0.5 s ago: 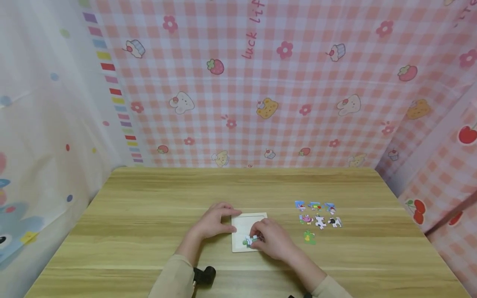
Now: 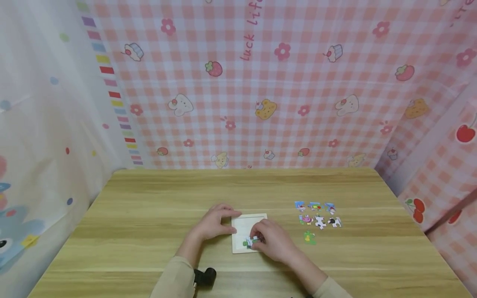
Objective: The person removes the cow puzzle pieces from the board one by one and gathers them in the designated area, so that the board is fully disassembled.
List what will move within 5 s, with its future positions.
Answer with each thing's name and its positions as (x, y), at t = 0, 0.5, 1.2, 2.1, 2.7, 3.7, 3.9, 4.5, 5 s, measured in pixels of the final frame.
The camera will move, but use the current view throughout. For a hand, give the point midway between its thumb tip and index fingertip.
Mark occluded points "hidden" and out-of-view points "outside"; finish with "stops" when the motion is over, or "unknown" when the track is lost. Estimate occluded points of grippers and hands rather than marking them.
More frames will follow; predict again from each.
green puzzle piece with white cow legs: (251, 243) (251, 243) (252, 242) (306, 238) (326, 239) stops
right hand: (250, 238) (251, 237) (253, 235) (302, 230) (322, 230) (322, 230) (322, 230) (310, 229) (276, 233)

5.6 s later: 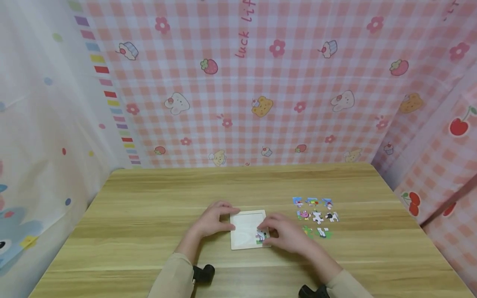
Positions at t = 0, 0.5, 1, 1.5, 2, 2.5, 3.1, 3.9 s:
white and green corner puzzle piece: (261, 238) (261, 238) (261, 237) (261, 237) (260, 235) (269, 229) (296, 232) (339, 229)
right hand: (258, 233) (256, 236) (256, 235) (256, 234) (255, 234) (264, 226) (288, 230) (329, 224)

